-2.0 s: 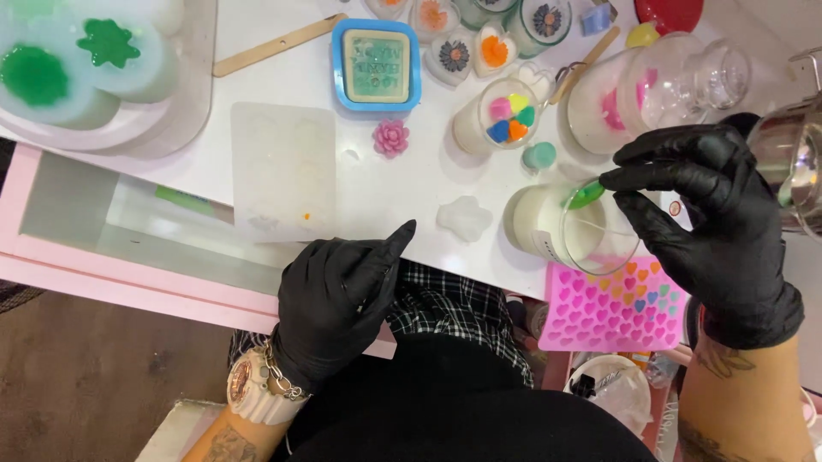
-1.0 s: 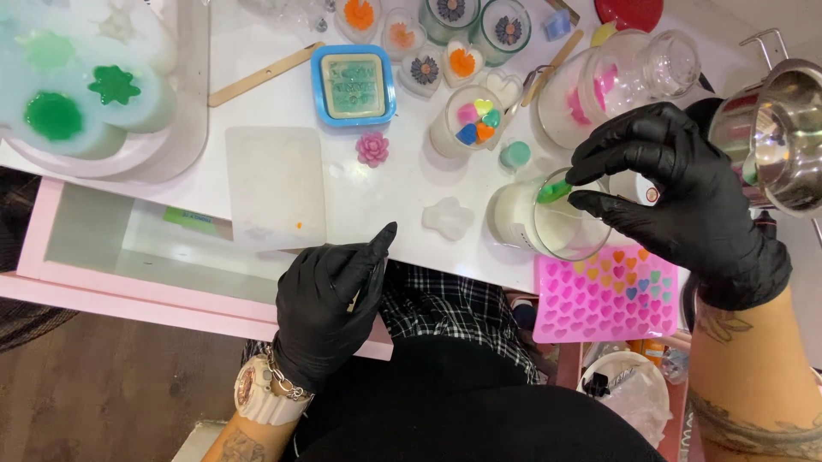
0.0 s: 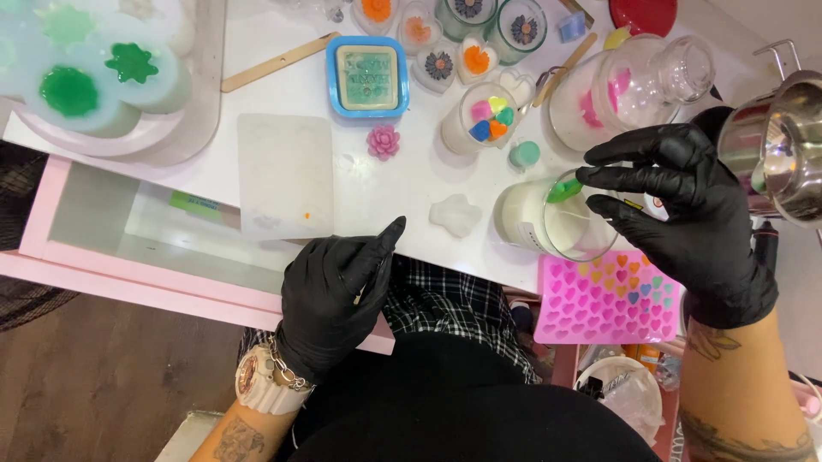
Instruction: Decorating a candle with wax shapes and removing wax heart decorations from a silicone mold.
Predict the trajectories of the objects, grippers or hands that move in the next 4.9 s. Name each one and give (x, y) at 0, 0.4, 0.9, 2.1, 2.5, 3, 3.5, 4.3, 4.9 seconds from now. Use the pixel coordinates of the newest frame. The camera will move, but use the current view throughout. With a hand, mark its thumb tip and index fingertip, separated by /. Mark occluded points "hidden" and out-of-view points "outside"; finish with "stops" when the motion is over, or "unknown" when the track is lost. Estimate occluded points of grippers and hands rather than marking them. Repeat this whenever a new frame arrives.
green wax cactus: (564, 191) (563, 195) (570, 197) (672, 160) (656, 193) (596, 210) (585, 210) (581, 212) (578, 215)
right hand: (593, 209)/(588, 176) (579, 211)/(583, 175) (593, 215)/(581, 181) (681, 175)/(670, 151) (673, 199)/(666, 177) (618, 226)/(616, 197) (610, 223)/(600, 192) (600, 222)/(599, 169) (594, 225)/(594, 159)

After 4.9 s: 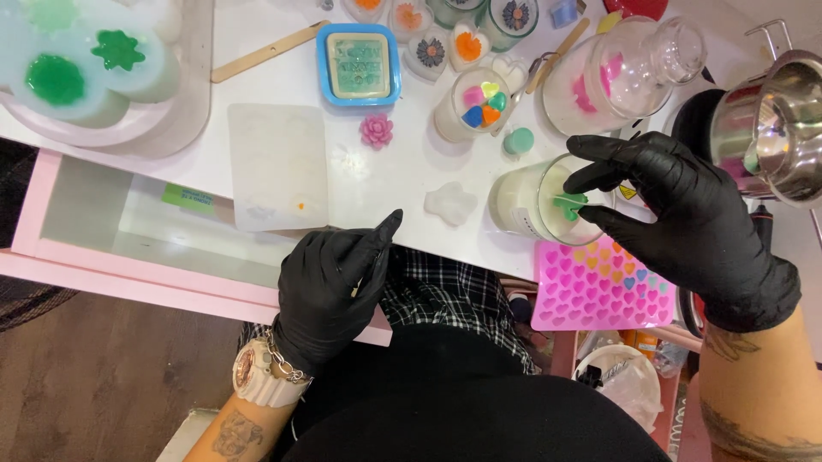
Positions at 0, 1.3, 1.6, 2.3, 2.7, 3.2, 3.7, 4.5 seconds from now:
green wax cactus: (570, 204) (570, 207) (569, 209) (570, 208) (569, 207) (573, 211) (601, 207) (642, 216)
right hand: (586, 214)/(585, 147) (589, 218)/(577, 138) (588, 222)/(580, 145) (591, 224)/(590, 152) (590, 219)/(581, 142) (588, 225)/(585, 140) (587, 224)/(593, 130) (617, 233)/(632, 133)

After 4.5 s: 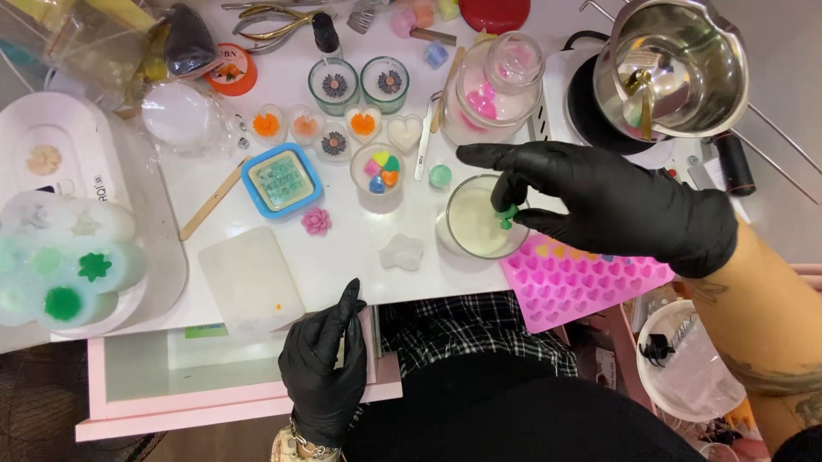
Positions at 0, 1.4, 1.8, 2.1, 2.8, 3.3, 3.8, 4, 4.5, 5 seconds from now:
green wax cactus: (506, 216) (317, 255) stops
pink wax flower: (316, 222) (323, 212) (309, 211) (487, 308) (488, 214) (476, 215) stops
left hand: (355, 318)/(351, 283) (266, 380)/(229, 352) (269, 373)/(241, 347) (274, 362)/(248, 336) (299, 345)/(277, 308) (307, 341)/(287, 305) (451, 248)/(445, 203) (485, 240)/(475, 202) (480, 216)/(471, 204) (477, 221)/(470, 210)
right hand: (519, 228)/(466, 153) (306, 235)/(322, 207) (299, 236)/(313, 217) (471, 354)/(471, 289) (479, 241)/(492, 200) (467, 240)/(479, 199) (575, 211)/(552, 185) (566, 237)/(533, 209) (553, 243)/(508, 215) (538, 243)/(488, 213)

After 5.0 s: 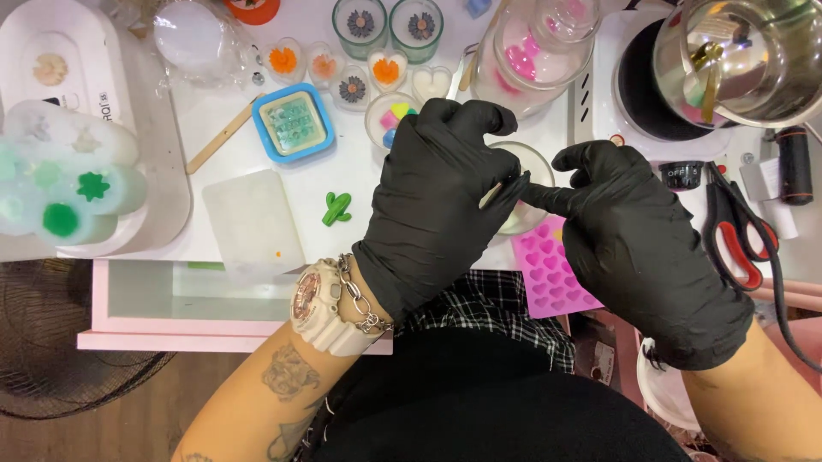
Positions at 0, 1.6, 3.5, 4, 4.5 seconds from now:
left hand: (510, 192)/(503, 179) (167, 330)/(162, 316) (225, 283)/(179, 265) (152, 311)/(126, 301) (107, 322)/(47, 310)
right hand: (573, 226)/(522, 186) (603, 305)/(593, 313) unknown

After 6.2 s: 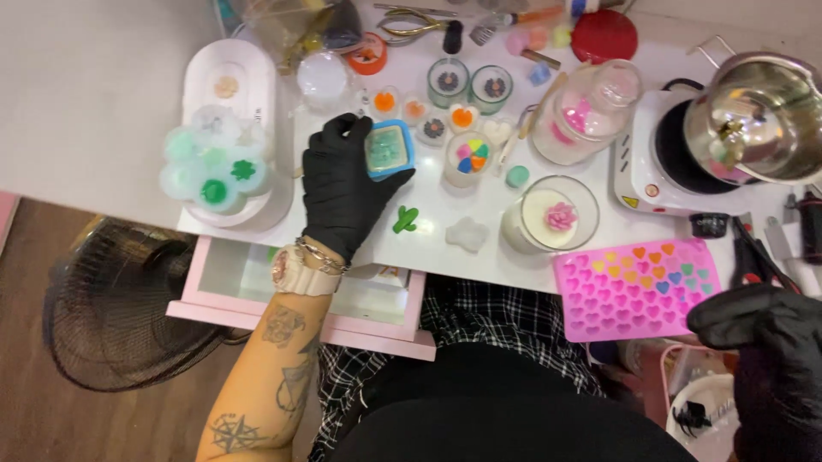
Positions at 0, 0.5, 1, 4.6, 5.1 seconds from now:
small glass candle with multicolored hearts: (467, 159) (467, 159) (467, 159) (466, 181) (468, 183)
left hand: (407, 177)/(370, 119) (405, 176)/(373, 134) (437, 214)/(424, 188) (475, 177)/(478, 154) (486, 212)/(496, 128)

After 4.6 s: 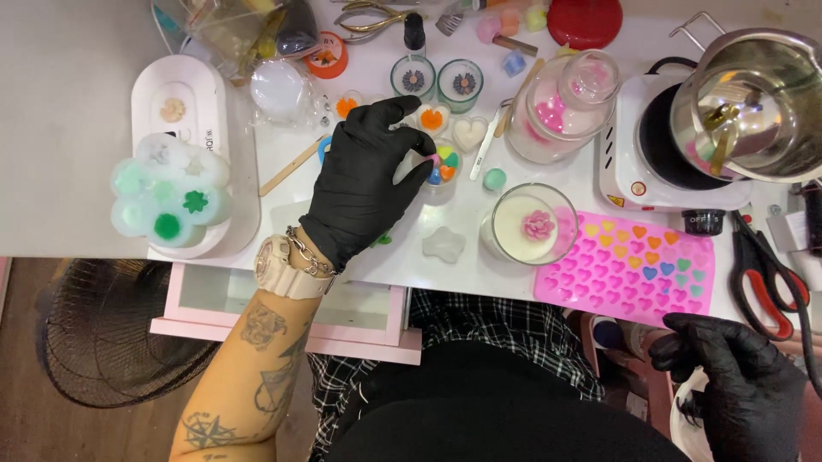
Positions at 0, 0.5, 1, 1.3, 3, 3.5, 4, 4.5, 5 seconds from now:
left hand: (429, 171)/(429, 147) (449, 205)/(449, 115) (460, 209)/(429, 147) (460, 202)/(393, 134) (434, 181)/(414, 172) (425, 177)/(407, 173) (438, 178)/(430, 164) (429, 177)/(421, 166) (400, 226)/(418, 210)

